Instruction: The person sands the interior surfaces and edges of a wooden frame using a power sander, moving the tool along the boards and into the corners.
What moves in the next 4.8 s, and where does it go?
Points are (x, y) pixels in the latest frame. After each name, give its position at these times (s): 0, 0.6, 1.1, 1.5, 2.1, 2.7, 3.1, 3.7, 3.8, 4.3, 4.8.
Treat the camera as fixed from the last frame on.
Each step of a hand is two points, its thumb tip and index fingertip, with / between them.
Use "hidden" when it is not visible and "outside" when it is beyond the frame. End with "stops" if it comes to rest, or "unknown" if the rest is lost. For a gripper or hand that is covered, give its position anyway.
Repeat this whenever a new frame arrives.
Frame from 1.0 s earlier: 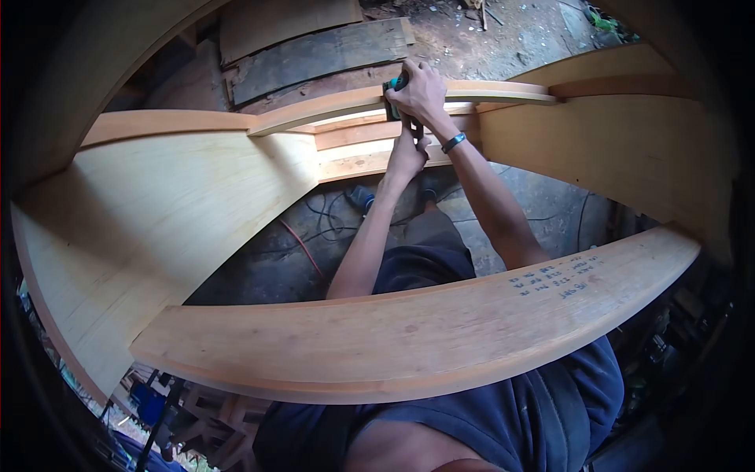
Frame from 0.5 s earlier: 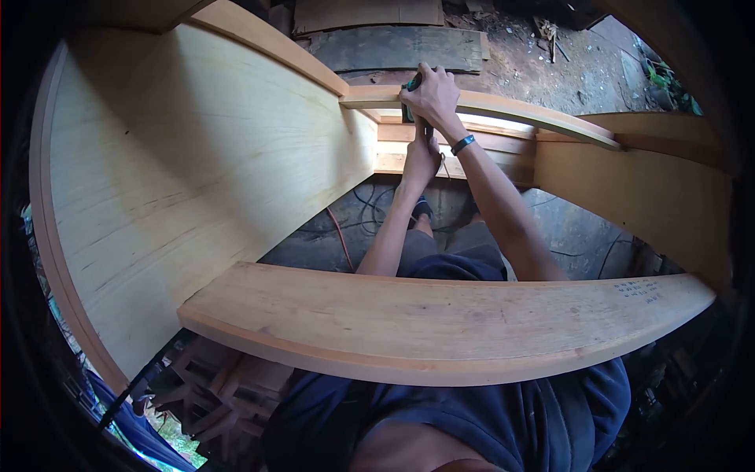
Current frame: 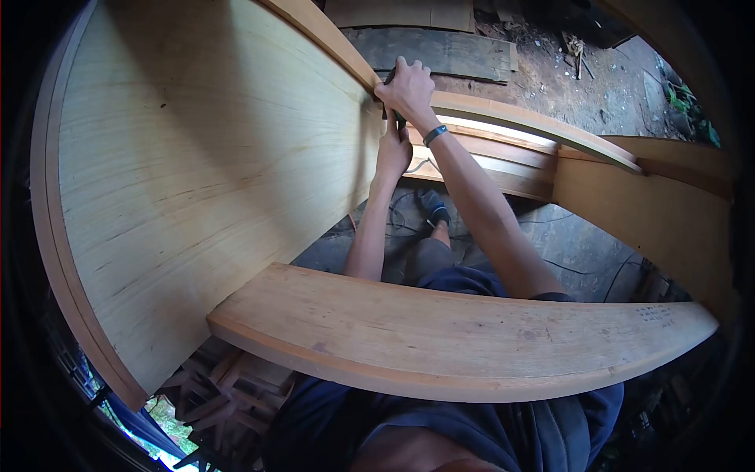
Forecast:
teal and black power sander: (394, 97) (394, 94) (450, 100) (534, 119) (634, 157) (623, 153) (568, 129) (433, 101) (418, 97) (391, 94) (388, 95)
left hand: (403, 130)/(386, 102) (398, 130)/(385, 99) (453, 137)/(440, 104) (535, 152)/(526, 124) (626, 188)/(625, 161) (618, 180)/(616, 154) (568, 164)/(561, 134) (441, 135)/(424, 102) (425, 132)/(409, 98) (388, 124)/(380, 93) (390, 128)/(379, 99)
right hand: (386, 84)/(401, 68) (390, 80)/(404, 69) (444, 88)/(460, 73) (534, 106)/(546, 97) (639, 148)/(643, 147) (627, 142)/(633, 139) (571, 118)/(579, 111) (428, 84)/(444, 72) (412, 83)/(429, 70) (386, 74)/(404, 65) (383, 75)/(399, 65)

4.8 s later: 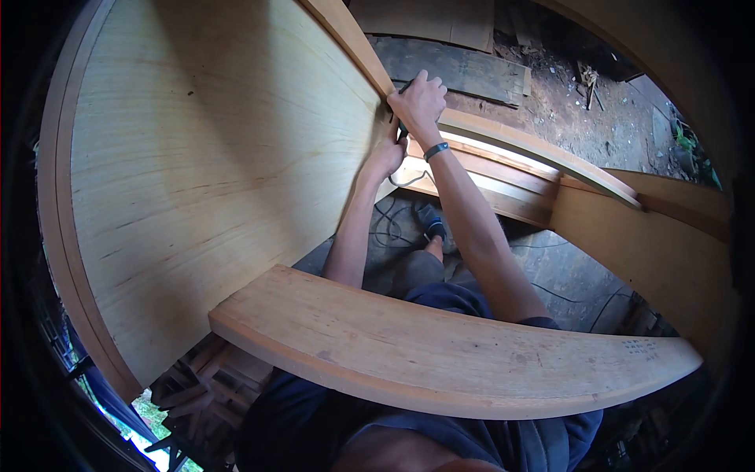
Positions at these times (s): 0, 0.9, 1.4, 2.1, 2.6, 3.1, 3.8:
teal and black power sander: (403, 109) (412, 107) (446, 114) (444, 120) (561, 153) (631, 193) (630, 231)
left hand: (402, 142)/(394, 111) (403, 140)/(397, 109) (435, 151)/(431, 113) (430, 157)/(423, 121) (548, 189)/(542, 157) (622, 218)/(620, 195) (611, 263)/(618, 238)
right hand: (402, 88)/(418, 80) (403, 90)/(424, 81) (446, 94)/(463, 88) (434, 102)/(453, 91) (564, 143)/(577, 137) (639, 183)/(644, 182) (637, 232)/(648, 230)

